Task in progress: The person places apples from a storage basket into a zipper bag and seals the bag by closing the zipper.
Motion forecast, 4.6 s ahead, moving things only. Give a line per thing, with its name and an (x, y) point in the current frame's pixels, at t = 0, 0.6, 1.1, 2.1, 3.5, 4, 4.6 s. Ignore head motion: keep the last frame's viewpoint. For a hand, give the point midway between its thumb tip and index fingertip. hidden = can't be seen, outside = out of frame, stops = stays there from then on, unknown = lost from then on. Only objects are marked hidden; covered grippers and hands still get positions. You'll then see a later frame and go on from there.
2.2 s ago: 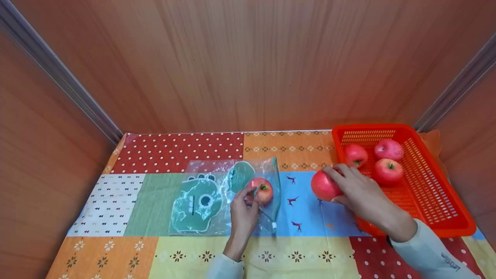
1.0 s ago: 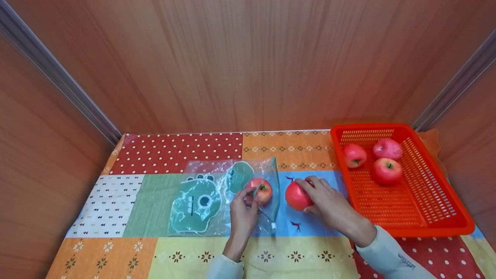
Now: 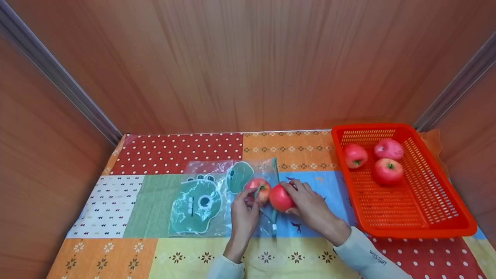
red-yellow apple: (258, 191) (252, 191) (248, 191) (241, 191) (235, 191) stops
red apple: (282, 197) (277, 197) (273, 197) (270, 197) (263, 200) stops
right hand: (278, 199) (273, 198) (269, 197) (263, 197) (264, 200) (278, 198) (294, 195)

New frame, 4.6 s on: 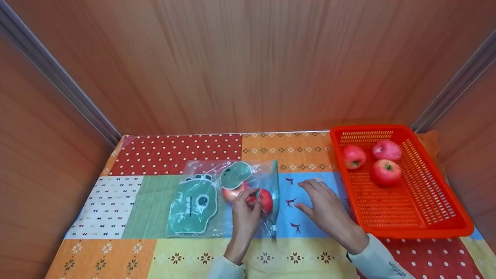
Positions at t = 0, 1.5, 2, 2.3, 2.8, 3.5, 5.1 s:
right hand: (293, 196) (343, 184) (361, 180) (370, 177) (378, 174) (383, 174) (373, 171)

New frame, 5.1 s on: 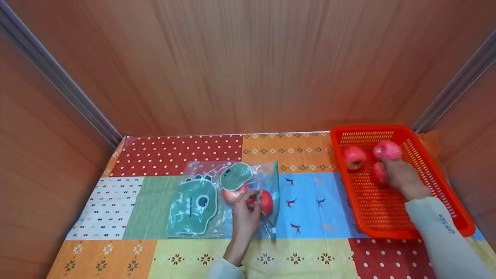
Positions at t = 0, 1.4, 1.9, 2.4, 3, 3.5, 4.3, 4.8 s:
red apple: (383, 173) hidden hidden (376, 183) (377, 177) (368, 173) (349, 169) (327, 176)

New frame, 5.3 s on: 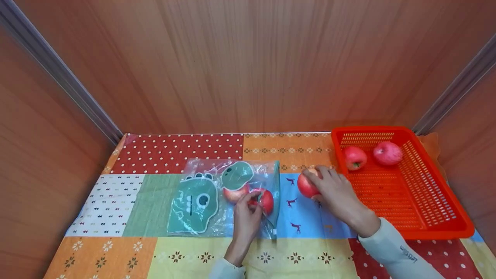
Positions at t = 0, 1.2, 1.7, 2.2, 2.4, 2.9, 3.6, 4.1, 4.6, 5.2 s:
red apple: (263, 201) (263, 201) (263, 201) (259, 200) (255, 198) (251, 198) stops
red apple: (311, 184) (291, 191) (283, 192) (278, 192) (276, 192) (271, 193) (270, 191) (266, 188) stops
right hand: (304, 187) (283, 193) (276, 195) (272, 193) (270, 193) (268, 194) (267, 192) (264, 189) (269, 189) (292, 185)

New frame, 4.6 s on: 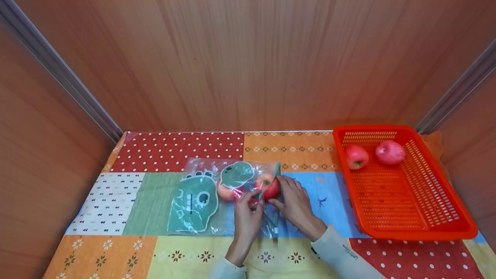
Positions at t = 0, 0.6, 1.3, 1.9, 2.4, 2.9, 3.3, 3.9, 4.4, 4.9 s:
right hand: (269, 188) (293, 184) (327, 174) (353, 168) (362, 162) (360, 163) (353, 165) (350, 158) (352, 153) (351, 153)

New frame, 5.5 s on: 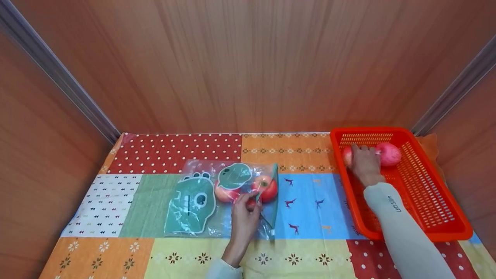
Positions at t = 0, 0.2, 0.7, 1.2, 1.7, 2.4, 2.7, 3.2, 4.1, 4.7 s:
red apple: (352, 157) (352, 157) (353, 160) (354, 166) (357, 163) (358, 160) (349, 161) (324, 172) (293, 191) (287, 193)
right hand: (348, 157) (349, 158) (349, 161) (348, 169) (352, 163) (357, 161) (347, 164) (322, 174) (291, 192) (285, 194)

